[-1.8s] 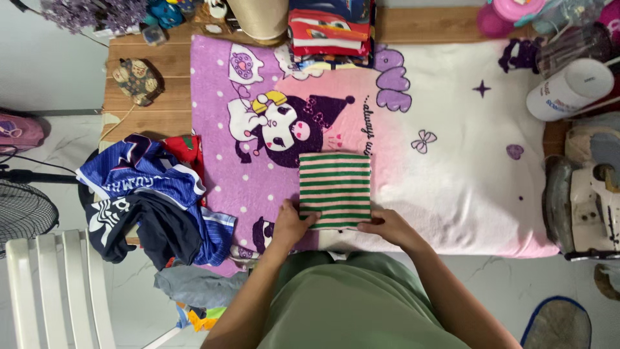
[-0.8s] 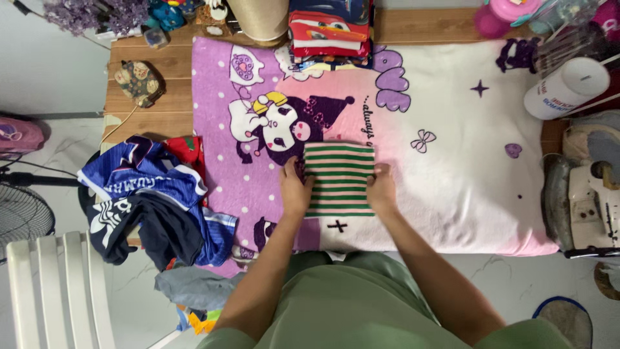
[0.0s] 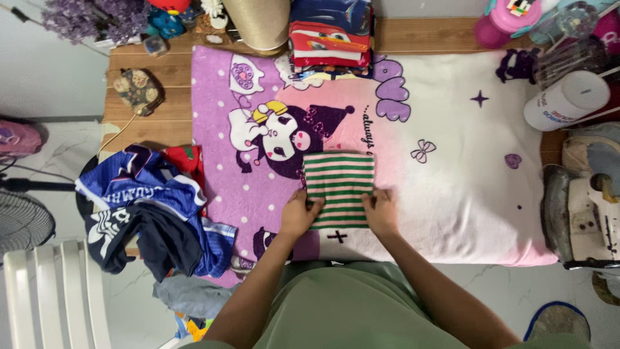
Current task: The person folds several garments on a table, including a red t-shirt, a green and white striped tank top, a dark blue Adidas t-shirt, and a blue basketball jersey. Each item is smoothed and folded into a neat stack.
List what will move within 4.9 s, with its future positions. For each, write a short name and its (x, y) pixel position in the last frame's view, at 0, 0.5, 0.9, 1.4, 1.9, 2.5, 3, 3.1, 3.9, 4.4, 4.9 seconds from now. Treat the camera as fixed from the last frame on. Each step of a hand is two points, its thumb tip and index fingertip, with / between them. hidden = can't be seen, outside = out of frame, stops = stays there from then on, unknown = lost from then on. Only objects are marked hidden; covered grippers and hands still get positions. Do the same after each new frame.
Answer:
green and white striped tank top: (339, 190) (340, 114) (329, 10) (319, 18) (326, 44) stops
dark blue Adidas t-shirt: (141, 236) (141, 236) (141, 236) (141, 236) (141, 236) (141, 236) (141, 236) (128, 231) (116, 238) (262, 210) (315, 207)
left hand: (322, 199)/(311, 192) (316, 128)/(311, 105) (304, 29)/(303, 29) (321, 6)/outside (323, 67)/(317, 43) (307, 180)/(299, 156) (189, 204)/(167, 211) (191, 208)/(166, 220) (157, 214)/(148, 220) (255, 213)/(259, 171) (305, 174)/(290, 155)
right hand: (366, 194)/(373, 194) (369, 114)/(368, 100) (360, 4)/outside outside (355, 71)/(368, 49) (339, 166)/(345, 143) (266, 189)/(267, 168) (268, 195)/(270, 175) (307, 188)/(313, 176) (278, 183)/(258, 142) (322, 164)/(314, 158)

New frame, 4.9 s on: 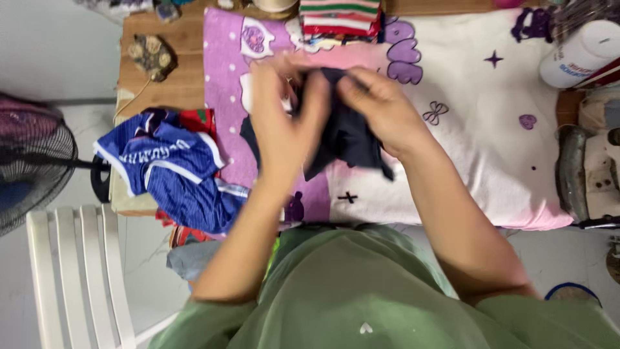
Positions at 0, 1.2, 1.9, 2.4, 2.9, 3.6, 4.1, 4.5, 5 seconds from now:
dark blue Adidas t-shirt: (334, 126) (388, 77) (403, 90) (364, 10) (348, 122) (357, 131) (357, 131) (354, 143) (352, 135)
left hand: (324, 93)/(310, 72) (336, 113)/(332, 96) (273, 108)/(270, 91) (180, 18)/(169, 18) (255, 184)/(263, 178) (326, 174)/(320, 148) (265, 147)/(263, 140) (275, 97)/(264, 91) (285, 83)/(276, 71)
right hand: (340, 88)/(332, 85) (437, 41)/(430, 57) (527, 22)/(517, 48) (572, 30)/(579, 15) (452, 184)/(451, 176) (357, 173)/(357, 149) (467, 145)/(472, 139) (440, 99)/(444, 104) (434, 89)/(448, 86)

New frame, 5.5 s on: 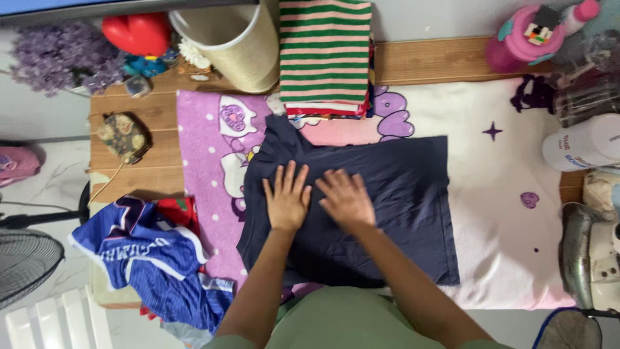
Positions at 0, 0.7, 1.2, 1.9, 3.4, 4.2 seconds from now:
dark blue Adidas t-shirt: (349, 208) (349, 208) (349, 208) (343, 213) (343, 224) (345, 221)
left hand: (308, 188)/(303, 167) (318, 218)/(309, 193) (283, 258)/(267, 245) (265, 277)/(266, 267) (247, 264)/(232, 254) (266, 216)/(259, 208)
right hand: (325, 200)/(324, 177) (357, 226)/(361, 202) (415, 243)/(430, 222) (428, 274)/(425, 256) (438, 254)/(447, 252) (438, 221)/(444, 222)

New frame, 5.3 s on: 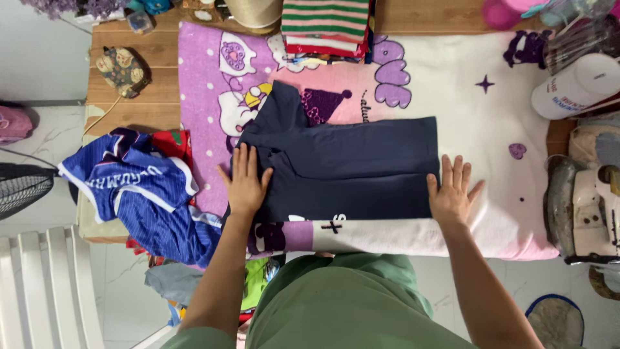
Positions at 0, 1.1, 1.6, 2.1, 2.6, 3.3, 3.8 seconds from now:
dark blue Adidas t-shirt: (339, 170) (337, 172) (341, 173) (337, 187) stops
left hand: (270, 170)/(250, 147) (267, 143)/(255, 125) (278, 119)/(271, 111) (254, 205)/(259, 196) (279, 212)/(283, 198) (241, 155)/(227, 156) (305, 167)/(296, 142)
right hand: (430, 176)/(446, 157) (415, 168)/(414, 158) (422, 144)/(422, 135) (428, 192)/(421, 182) (428, 186)/(418, 177) (425, 152)/(438, 149) (343, 170)/(356, 142)

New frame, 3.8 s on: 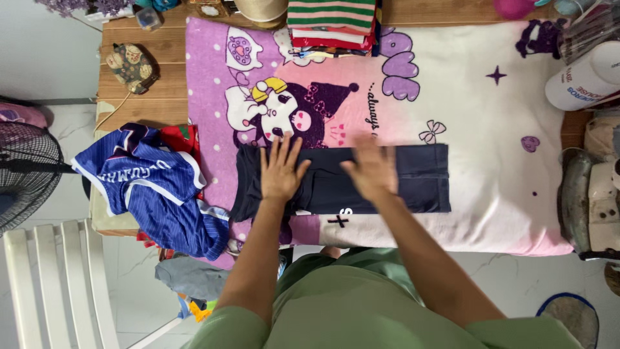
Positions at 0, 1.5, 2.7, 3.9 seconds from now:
dark blue Adidas t-shirt: (342, 180) (342, 180) (342, 180) (365, 180)
left hand: (306, 164)/(297, 139) (293, 181)/(286, 158) (258, 170)/(239, 152) (304, 182)/(287, 160)
right hand: (345, 166)/(357, 138) (303, 186)/(303, 163) (384, 165)/(397, 142) (343, 172)/(350, 158)

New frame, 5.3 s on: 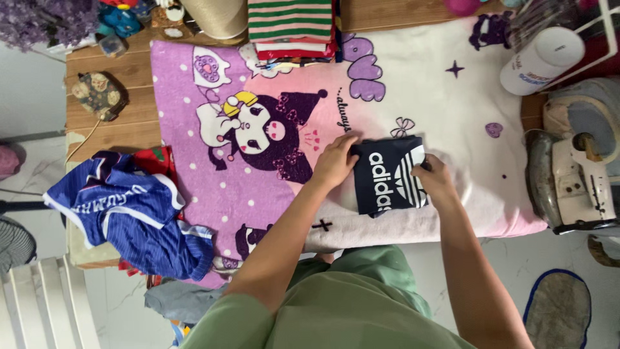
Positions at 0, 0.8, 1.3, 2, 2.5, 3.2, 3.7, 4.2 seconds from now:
dark blue Adidas t-shirt: (389, 175) (345, 175) (343, 179) (342, 175) (339, 176) (341, 177) stops
left hand: (357, 160)/(356, 137) (319, 198)/(311, 195) (318, 188)/(308, 184) (332, 174)/(329, 153) (319, 182)/(304, 168) (311, 187)/(306, 188) (343, 178)/(341, 157) (316, 173)/(298, 156)
right hand: (413, 170)/(415, 163) (357, 150)/(366, 141) (375, 190)/(375, 190) (349, 169)/(357, 152) (369, 183)/(380, 180) (369, 182)/(374, 184) (342, 170)/(345, 150) (373, 166)/(386, 157)

